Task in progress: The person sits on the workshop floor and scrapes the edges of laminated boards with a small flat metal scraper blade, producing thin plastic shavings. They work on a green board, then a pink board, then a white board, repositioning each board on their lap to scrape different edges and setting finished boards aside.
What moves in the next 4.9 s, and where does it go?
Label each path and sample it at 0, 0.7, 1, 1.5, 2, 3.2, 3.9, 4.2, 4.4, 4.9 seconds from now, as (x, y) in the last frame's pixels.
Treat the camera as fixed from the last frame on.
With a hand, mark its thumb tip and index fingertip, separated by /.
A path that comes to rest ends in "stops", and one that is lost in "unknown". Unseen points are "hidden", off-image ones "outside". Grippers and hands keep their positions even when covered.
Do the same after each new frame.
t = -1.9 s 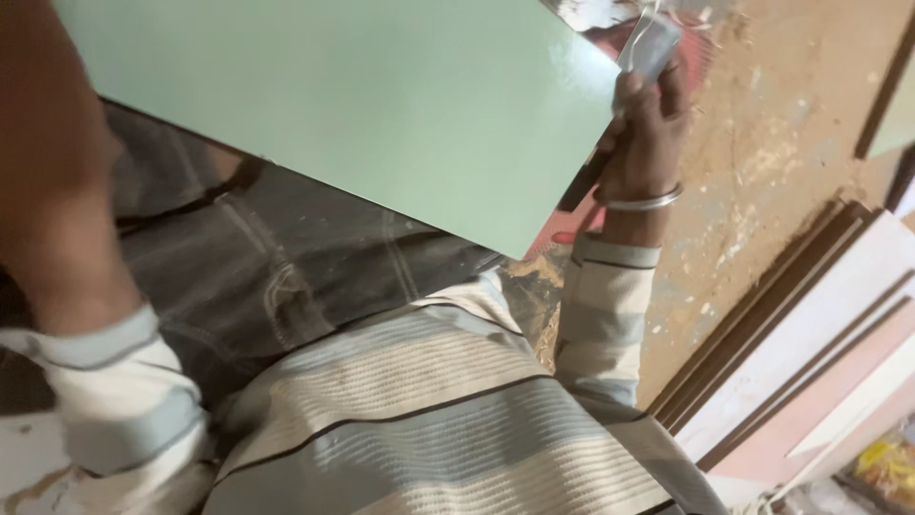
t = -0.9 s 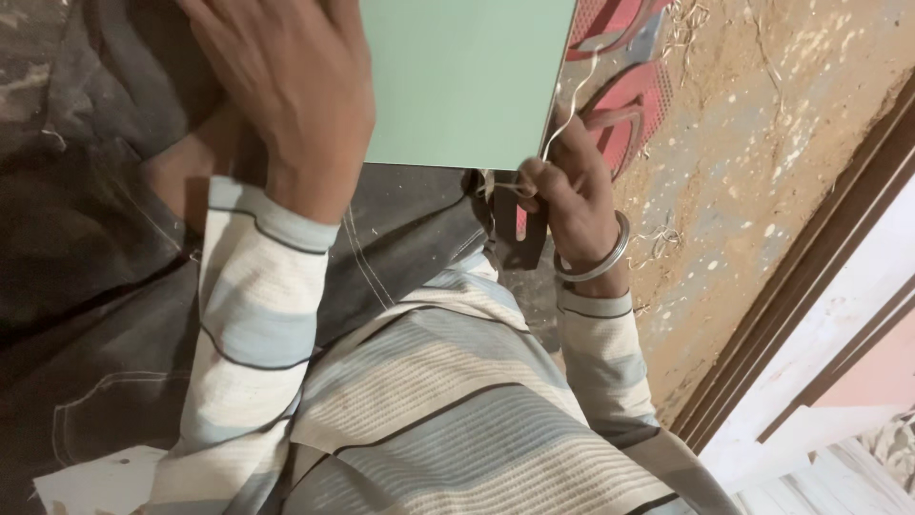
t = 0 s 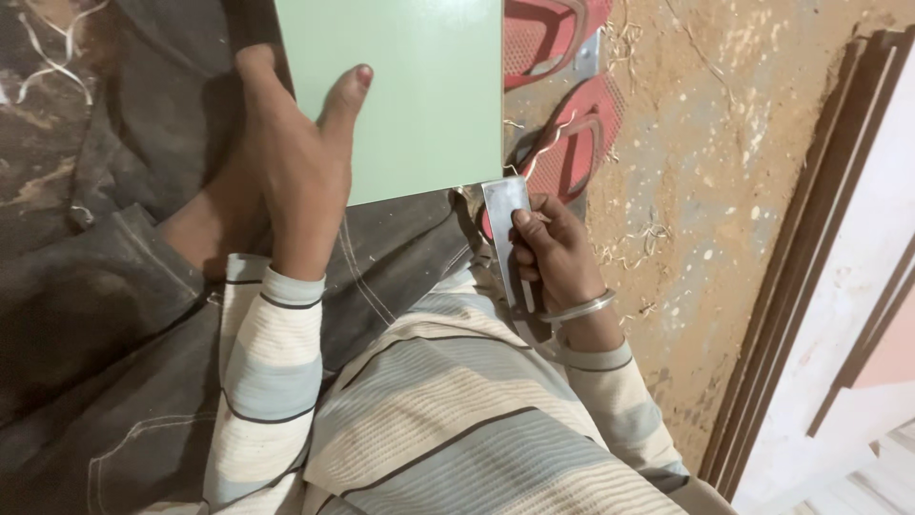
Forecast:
green laminated board: (400, 72) (395, 71) (386, 29) outside outside (286, 146) (285, 201) (291, 199) (287, 195) (281, 191)
flat metal scraper blade: (512, 246) (542, 212) (527, 108) outside outside (475, 156) (459, 220) (517, 217) (504, 205) (480, 208)
left hand: (361, 76)/(291, 64) (341, 69)/(291, 89) (348, 74)/(302, 104) (353, 77)/(313, 111) (341, 76)/(308, 110) (101, 123)/(122, 153) (135, 241)/(96, 274) (122, 247)/(98, 274) (119, 246)/(92, 276) (115, 260)/(85, 285)
right hand: (519, 210)/(520, 213) (541, 179)/(536, 154) (530, 73)/(517, 39) outside outside (458, 91)/(460, 113) (465, 179)/(463, 189) (524, 173)/(519, 181) (510, 163)/(509, 175) (489, 157)/(483, 150)

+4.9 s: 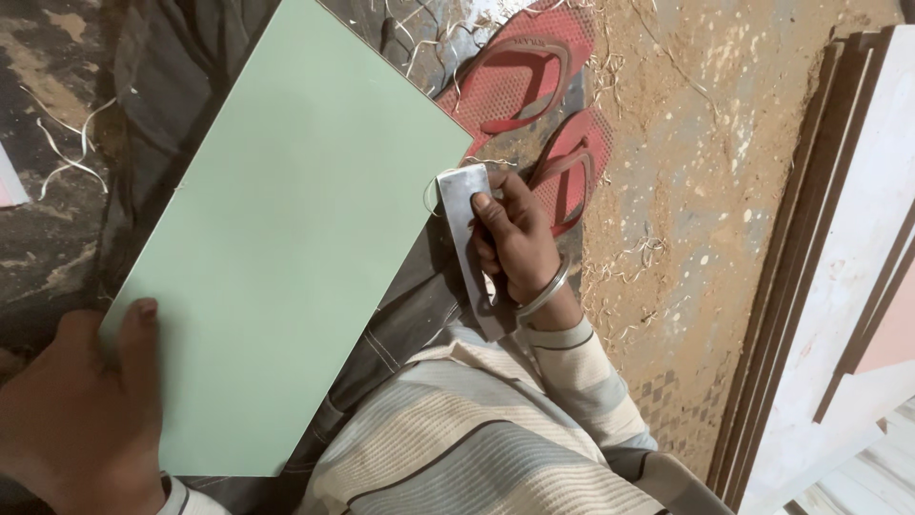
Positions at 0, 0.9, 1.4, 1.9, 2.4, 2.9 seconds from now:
green laminated board: (286, 243) (274, 234) (248, 230) (277, 272) (274, 272) (271, 267)
flat metal scraper blade: (475, 246) (494, 188) (496, 219) (507, 292) (515, 275) (501, 291)
left hand: (139, 329)/(113, 354) (131, 334)/(109, 364) (105, 279)/(113, 305) (324, 148)/(261, 161) (296, 165)/(264, 177) (261, 173)/(261, 185)
right hand: (480, 198)/(474, 191) (477, 145)/(461, 106) (474, 181)/(451, 144) (488, 263)/(471, 230) (494, 246)/(471, 224) (482, 249)/(469, 220)

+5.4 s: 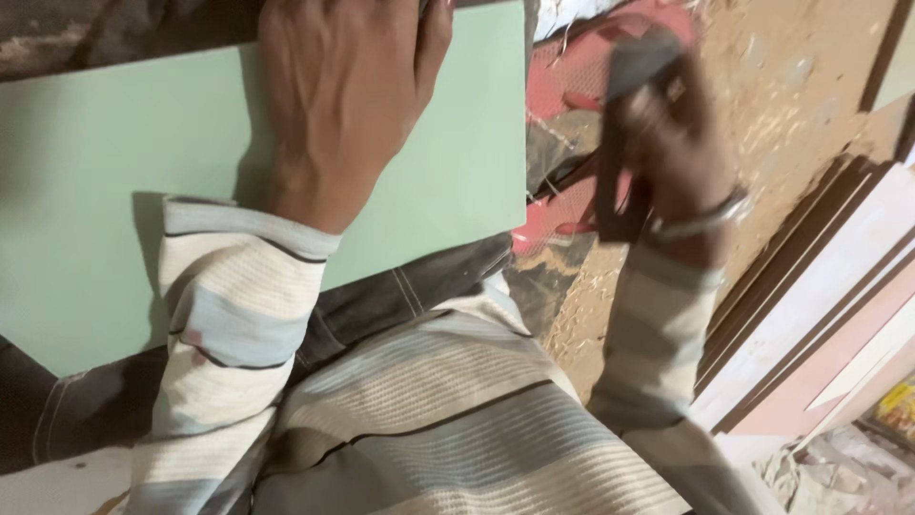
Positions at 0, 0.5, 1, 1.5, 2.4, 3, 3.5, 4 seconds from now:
green laminated board: (243, 164) (264, 162) (286, 160) (278, 154) (193, 246) outside outside outside
flat metal scraper blade: (629, 136) (697, 232) (630, 205) (552, 166) (587, 91) (478, 31) (481, 39) (481, 22)
right hand: (619, 101)/(642, 26) (664, 218)/(677, 193) (648, 187)/(684, 150) (526, 157)/(533, 127) (580, 128)/(568, 79) (520, 21)/outside (496, 11)/outside outside

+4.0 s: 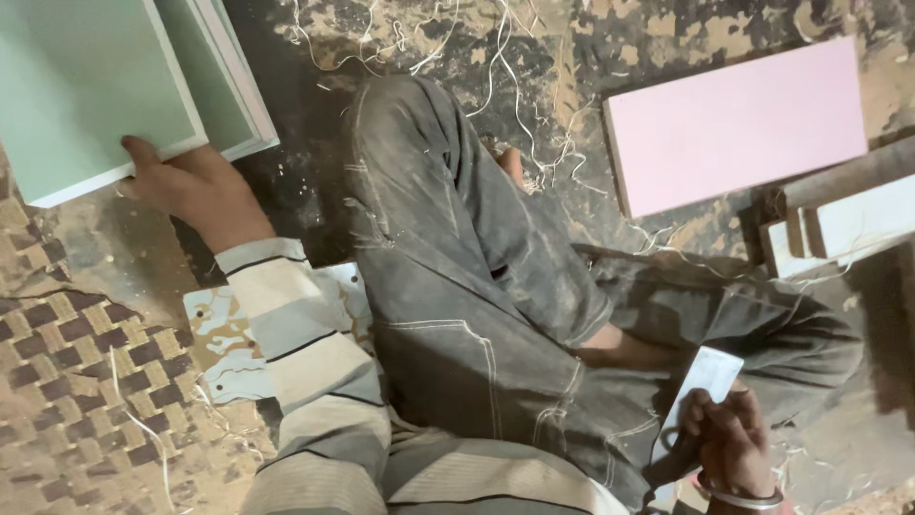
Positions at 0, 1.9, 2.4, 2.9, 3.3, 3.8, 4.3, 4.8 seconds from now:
flat metal scraper blade: (696, 408) (660, 301) outside outside outside outside outside outside
pink laminated board: (736, 126) (714, 220) (810, 305) outside (852, 453) (779, 457) (780, 461) (766, 456)
right hand: (715, 409)/(718, 391) (693, 265)/(664, 278) outside (737, 512)/(741, 493) outside outside outside outside

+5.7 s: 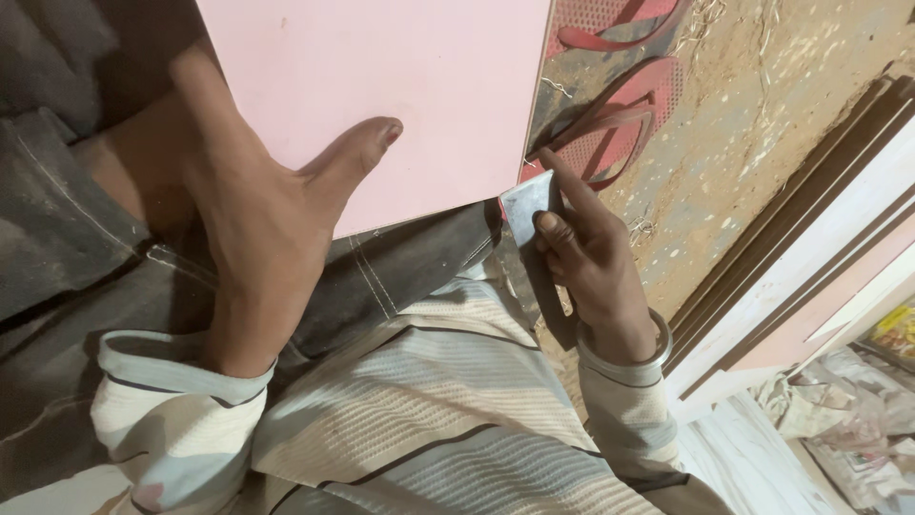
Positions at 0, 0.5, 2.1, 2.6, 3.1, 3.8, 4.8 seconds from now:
flat metal scraper blade: (540, 257) (545, 235) hidden hidden hidden (532, 198) (537, 225)
pink laminated board: (379, 72) (389, 45) outside outside outside (190, 142) (268, 108)
left hand: (389, 134)/(256, 71) (397, 128)/(264, 63) (398, 82)/(290, 86) (396, 74)/(288, 83) (367, 62)/(260, 49) (49, 73)/outside (127, 10)/(89, 30)

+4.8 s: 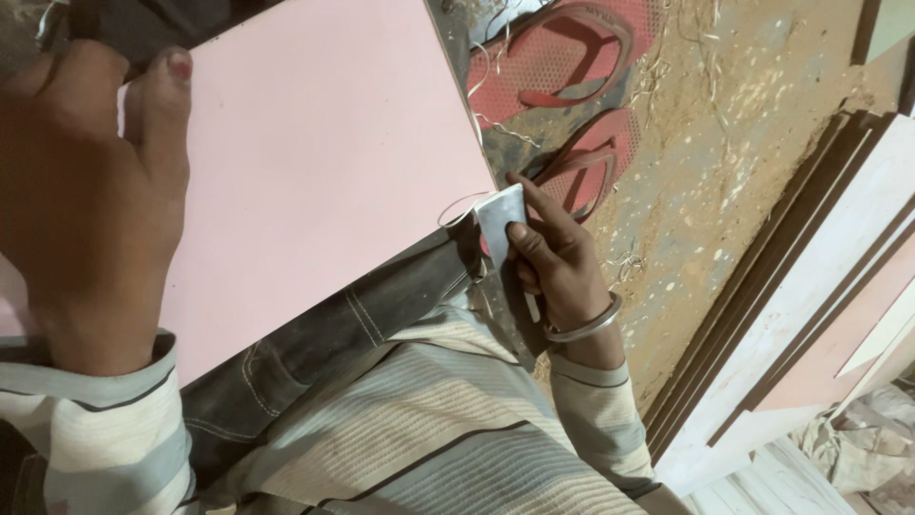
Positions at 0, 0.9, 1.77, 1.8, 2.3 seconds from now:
flat metal scraper blade: (512, 265) (508, 263) (521, 239) (525, 240) (518, 178)
pink laminated board: (265, 179) (268, 177) (176, 203) (175, 202) (170, 208)
left hand: (154, 114)/(124, 130) (184, 114)/(122, 66) (283, 94)/(186, 44) stops
right hand: (512, 229)/(510, 179) (511, 226)/(517, 174) (515, 204)/(509, 150) (519, 203)/(514, 148) (514, 134)/(497, 72)

